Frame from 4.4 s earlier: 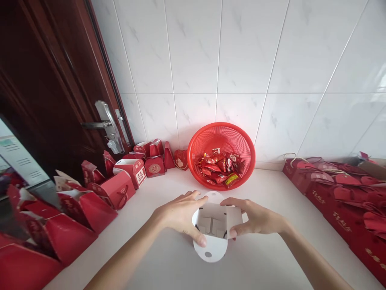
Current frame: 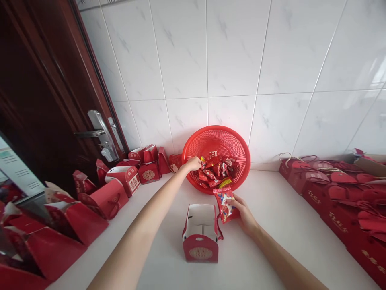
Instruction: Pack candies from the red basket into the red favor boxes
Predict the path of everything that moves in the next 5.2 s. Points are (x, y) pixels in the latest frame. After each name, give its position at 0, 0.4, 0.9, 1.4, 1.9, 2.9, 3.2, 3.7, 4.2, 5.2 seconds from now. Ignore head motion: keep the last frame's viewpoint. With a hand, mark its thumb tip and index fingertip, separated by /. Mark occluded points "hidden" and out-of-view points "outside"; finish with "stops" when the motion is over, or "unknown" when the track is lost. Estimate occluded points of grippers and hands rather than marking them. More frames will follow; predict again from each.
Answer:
small red-and-white patterned candy: hidden hidden hidden hidden (210, 175) (212, 187) (223, 199) (219, 199) stops
red candy packet with white cartoon face: hidden hidden hidden hidden hidden hidden hidden hidden (226, 165) (198, 157)
left hand: (205, 166)/(203, 164) (205, 168)/(202, 165) (201, 167)/(203, 164) (203, 177)/(209, 180) (194, 181)/(203, 182) (212, 180)/(209, 185) (223, 193)/(220, 195) (232, 187)/(227, 179) (223, 168)/(222, 165) (221, 179)/(221, 181)

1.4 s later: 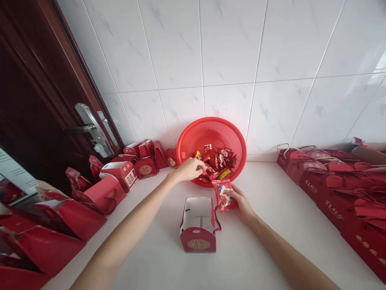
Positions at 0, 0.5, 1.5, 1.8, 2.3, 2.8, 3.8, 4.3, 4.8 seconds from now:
small red-and-white patterned candy: hidden (207, 169) (209, 180) (220, 191) (216, 191) (217, 191) (217, 190) (219, 187) (220, 187)
red candy packet with white cartoon face: hidden hidden hidden hidden hidden (224, 157) (195, 150) stops
left hand: (200, 171)/(206, 173) (191, 175)/(200, 175) (209, 173)/(207, 178) (220, 185)/(218, 188) (230, 179)/(225, 172) (220, 161)/(220, 158) (218, 172)/(219, 173) (215, 163)/(216, 165) (212, 157)/(211, 159)

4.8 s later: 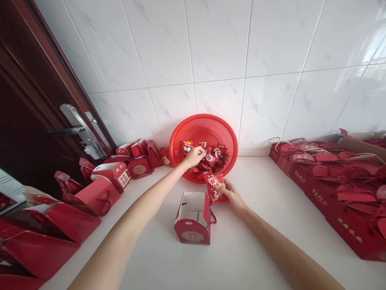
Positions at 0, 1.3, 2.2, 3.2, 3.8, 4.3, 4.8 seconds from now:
pinkish-red candy with round white label: (209, 159) (212, 182) (211, 185) (206, 180) (205, 174) (203, 172) hidden
left hand: (205, 154)/(205, 156) (215, 187)/(214, 181) (216, 186)/(214, 184) (210, 176)/(209, 171) (207, 169)/(203, 169) (201, 164)/(199, 159) (192, 146)/(199, 142)

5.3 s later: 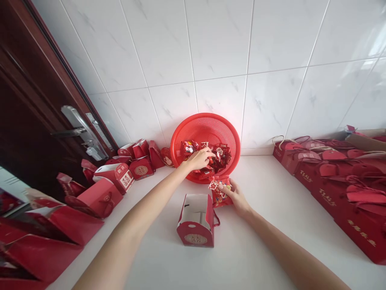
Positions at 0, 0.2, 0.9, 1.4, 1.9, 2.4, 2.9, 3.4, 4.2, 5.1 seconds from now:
red, orange and white candy packet: hidden hidden (199, 142) (202, 141) (209, 151) (201, 134) (199, 143) stops
left hand: (206, 159)/(215, 158) (206, 161)/(215, 162) (199, 146)/(201, 140) (198, 148)/(204, 144) (207, 153)/(211, 146) (195, 137)/(198, 134) (206, 159)/(211, 161) (213, 168)/(211, 165) (210, 162)/(208, 165) (214, 183)/(216, 176)

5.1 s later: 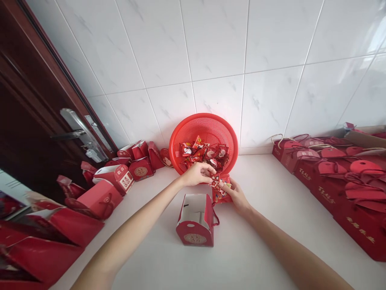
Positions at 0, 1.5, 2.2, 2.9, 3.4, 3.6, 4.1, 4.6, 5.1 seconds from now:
left hand: (213, 183)/(215, 175) (209, 174)/(210, 168) (203, 164)/(210, 159) (207, 164)/(213, 159) (209, 164)/(213, 161) (210, 166)/(214, 160) (210, 155)/(211, 156) (210, 151)/(208, 153) (206, 155)/(203, 158)

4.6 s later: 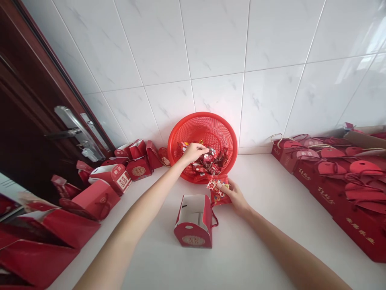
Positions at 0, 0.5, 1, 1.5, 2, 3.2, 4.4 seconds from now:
large red snack packet with blue print: (220, 192) (220, 192) (220, 193) (220, 192) (225, 193) (223, 167) (210, 168)
small red-and-white patterned candy: (212, 184) (212, 185) (212, 185) (212, 186) (215, 189) (209, 171) (195, 165)
small dark red candy: (211, 152) (206, 154) (205, 158) (199, 159) (199, 161) (197, 156) (187, 167)
left hand: (209, 150)/(207, 153) (205, 155)/(202, 158) (202, 158)/(201, 159) (199, 157)/(197, 158) (196, 159)/(196, 161) (195, 157)/(193, 147) (189, 166)/(197, 163)
right hand: (218, 183)/(215, 178) (218, 183)/(215, 179) (218, 183)/(215, 179) (218, 184)/(215, 181) (218, 185)/(215, 182) (219, 156)/(216, 154) (200, 162)/(202, 159)

